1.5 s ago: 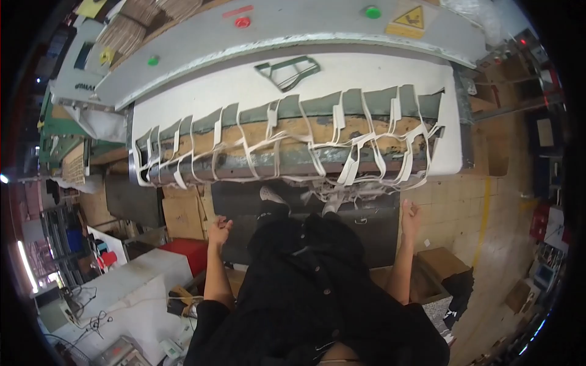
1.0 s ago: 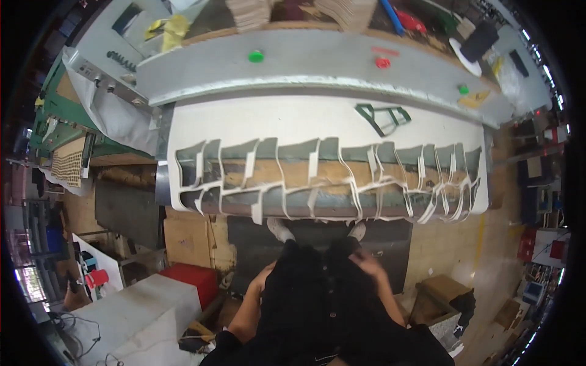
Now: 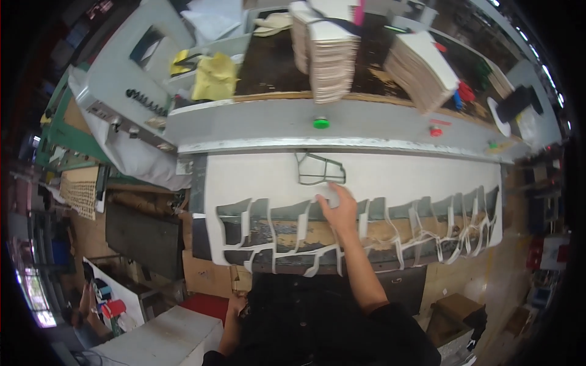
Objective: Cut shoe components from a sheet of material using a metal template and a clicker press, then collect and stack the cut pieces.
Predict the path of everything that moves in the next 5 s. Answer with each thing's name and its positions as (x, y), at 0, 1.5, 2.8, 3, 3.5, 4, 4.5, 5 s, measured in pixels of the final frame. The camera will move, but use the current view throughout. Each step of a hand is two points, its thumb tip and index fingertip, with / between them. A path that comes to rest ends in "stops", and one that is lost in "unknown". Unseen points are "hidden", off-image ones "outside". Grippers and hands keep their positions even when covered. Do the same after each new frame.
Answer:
green metal cutting die: (320, 169) hidden hidden hidden (243, 176) stops
large white material sheet: (353, 192) (353, 192) (353, 192) (353, 192) (362, 180) (352, 190) (350, 191) (345, 191)
left hand: (244, 294)/(248, 296) (70, 253)/(75, 216) (118, 364)/(78, 318) (102, 286)/(89, 239) (226, 203)/(217, 193) (228, 198)/(218, 189) (227, 198)/(215, 190) (221, 195)/(213, 193)
right hand: (318, 200)/(333, 182) (213, 215)/(204, 193) (208, 233)/(195, 212) (236, 209)/(235, 182) (242, 200)/(251, 177) stops

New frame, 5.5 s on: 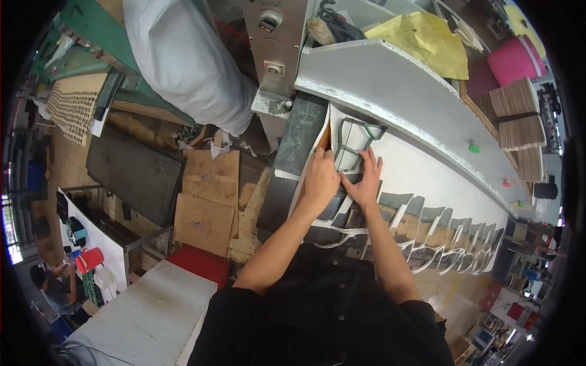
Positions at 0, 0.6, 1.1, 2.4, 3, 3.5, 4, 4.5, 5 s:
green metal cutting die: (356, 145) (356, 145) (354, 145) (347, 143) (348, 142) (351, 141) (353, 122) (353, 126) (353, 129)
large white material sheet: (412, 185) (412, 184) (411, 187) (412, 186) (412, 186) (412, 186) (420, 158) (426, 167) (436, 173)
sliding press table with cutting board: (403, 224) (403, 224) (403, 224) (403, 224) (403, 224) (403, 224) (413, 188) (424, 185) (434, 190)
left hand: (331, 168)/(329, 160) (338, 173)/(325, 150) (326, 168)/(329, 132) (329, 168)/(332, 147) (328, 168)/(333, 146) (333, 168)/(336, 143) (363, 224)/(368, 210) (369, 213)/(374, 201) (368, 209)/(375, 197)
right hand: (340, 174)/(359, 150) (341, 173)/(358, 149) (339, 172)/(357, 149) (338, 171)/(353, 146) (338, 170)/(354, 145) (342, 171)/(361, 142) (441, 138)/(438, 151) (377, 216)/(387, 203) (374, 211)/(386, 201)

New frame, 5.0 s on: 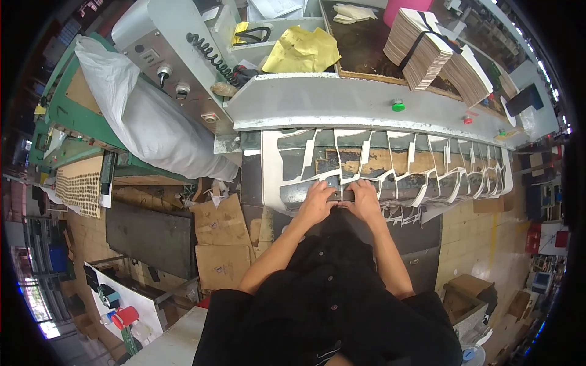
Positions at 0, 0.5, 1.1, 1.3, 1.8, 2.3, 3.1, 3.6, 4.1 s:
green metal cutting die: (293, 142) (294, 145) (320, 157) (325, 162) (324, 157) (325, 157) hidden hidden (319, 139)
large white material sheet: (385, 146) (370, 167) (370, 167) (370, 167) (370, 167) (370, 167) (369, 143) (371, 148) (363, 148)
sliding press table with cutting board: (377, 162) (361, 191) (361, 191) (361, 191) (361, 191) (361, 191) (371, 161) (366, 169) (366, 181)
left hand: (334, 203)/(336, 191) (310, 165)/(302, 155) (299, 160)/(309, 158) (308, 188)/(310, 174) (303, 185)/(300, 178) (304, 187)/(302, 179) (339, 210)/(338, 197) (341, 205)/(341, 192) (338, 211)/(332, 202)
right hand: (342, 203)/(350, 191) (337, 193)/(344, 189) (344, 177)/(357, 155) (333, 187)/(338, 168) (334, 178)/(343, 172) (335, 179)/(344, 173) (353, 184)/(359, 178) (348, 204)/(354, 192) (349, 222)/(357, 212)

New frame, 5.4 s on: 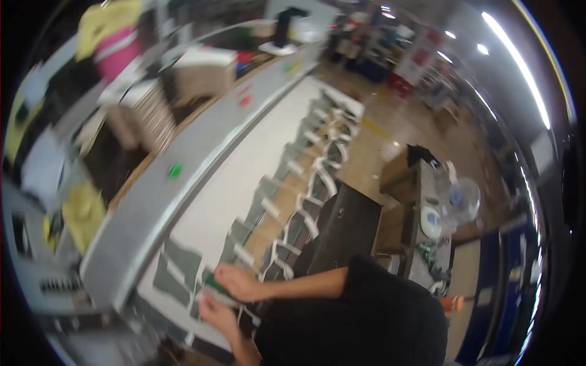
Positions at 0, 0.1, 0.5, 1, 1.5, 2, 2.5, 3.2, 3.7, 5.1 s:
green metal cutting die: (217, 283) (221, 257) (214, 216) (206, 220) (203, 225) (204, 224) (188, 220) hidden hidden (218, 209)
large white material sheet: (249, 188) (249, 188) (249, 188) (249, 188) (249, 188) (249, 188) (249, 188) (228, 189) (232, 189) (257, 185)
sliding press table with cutting board: (279, 210) (279, 210) (279, 210) (279, 210) (279, 210) (279, 210) (279, 210) (243, 204) (239, 206) (280, 219)
white cut shoe piece: (215, 298) (215, 289) (177, 291) (172, 296) stops
left hand: (204, 293)/(211, 294) (185, 284)/(192, 287) (153, 282)/(137, 280) (236, 253)/(207, 245) (236, 248)/(204, 245) (237, 248)/(204, 244) (226, 256)/(205, 251) (242, 273)/(229, 269) (241, 270)/(228, 267) (219, 249)/(192, 244)
right hand: (219, 277)/(219, 280) (223, 247)/(224, 254) (208, 201)/(214, 203) (225, 241)/(211, 219) (222, 243)/(208, 220) (225, 243)/(210, 220) (203, 220)/(201, 206) (256, 262)/(246, 248) (252, 257)/(245, 246) (240, 208)/(231, 207)

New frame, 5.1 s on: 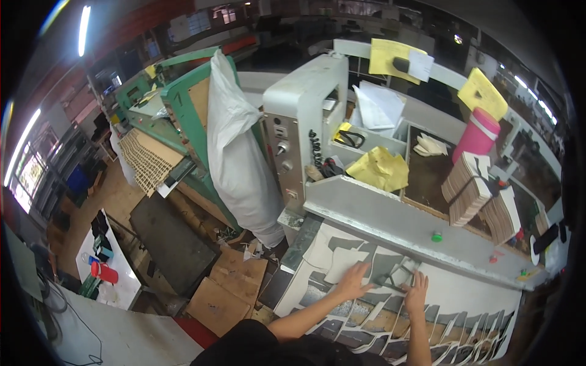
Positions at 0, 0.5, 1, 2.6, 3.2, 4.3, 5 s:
green metal cutting die: (399, 274) (397, 273) (401, 274) (402, 275) (402, 275) (407, 258) (402, 265)
large white material sheet: (430, 295) (430, 295) (430, 295) (430, 295) (430, 295) (434, 280) (432, 284)
sliding press table with cutting board: (394, 322) (394, 322) (394, 322) (394, 322) (394, 322) (415, 295) (418, 288)
white cut shoe piece: (342, 264) (374, 258) stops
left hand: (371, 285)/(369, 262) (378, 287)/(376, 280) (378, 291)/(377, 278) (374, 300)/(374, 288) unknown
right hand: (404, 290)/(403, 283) (400, 287)/(404, 284) (398, 291)/(408, 289) (399, 292)/(408, 290) (399, 292)/(408, 290) (412, 247)/(417, 248) (395, 317)/(406, 308)

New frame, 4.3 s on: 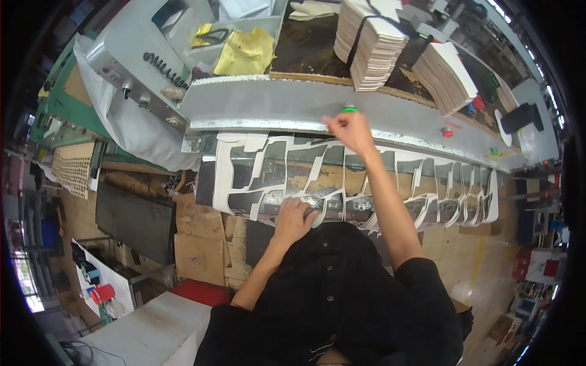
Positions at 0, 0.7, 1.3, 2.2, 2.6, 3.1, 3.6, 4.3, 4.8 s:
green metal cutting die: (322, 141) (322, 150) (322, 157) (352, 209) (364, 169) (358, 164) stops
large white material sheet: (362, 163) (354, 160) (383, 182) stops
sliding press table with cutting board: (353, 181) (350, 174) (359, 217) stops
white cut shoe piece: hidden hidden hidden (323, 204) (279, 187) (270, 186) stops
left hand: (315, 213)/(309, 208) (313, 207)/(309, 194) (319, 189)/(303, 166) (312, 189)/(312, 191) (287, 168)/(276, 153) (347, 205)/(343, 177) (345, 205)/(336, 186) (341, 188)/(309, 178) (340, 187)/(309, 177)
right hand: (322, 126)/(332, 127) (341, 210)/(349, 198) (324, 179)/(332, 161) (366, 192)/(348, 194) (358, 181)/(373, 165) (347, 189)/(364, 166) stops

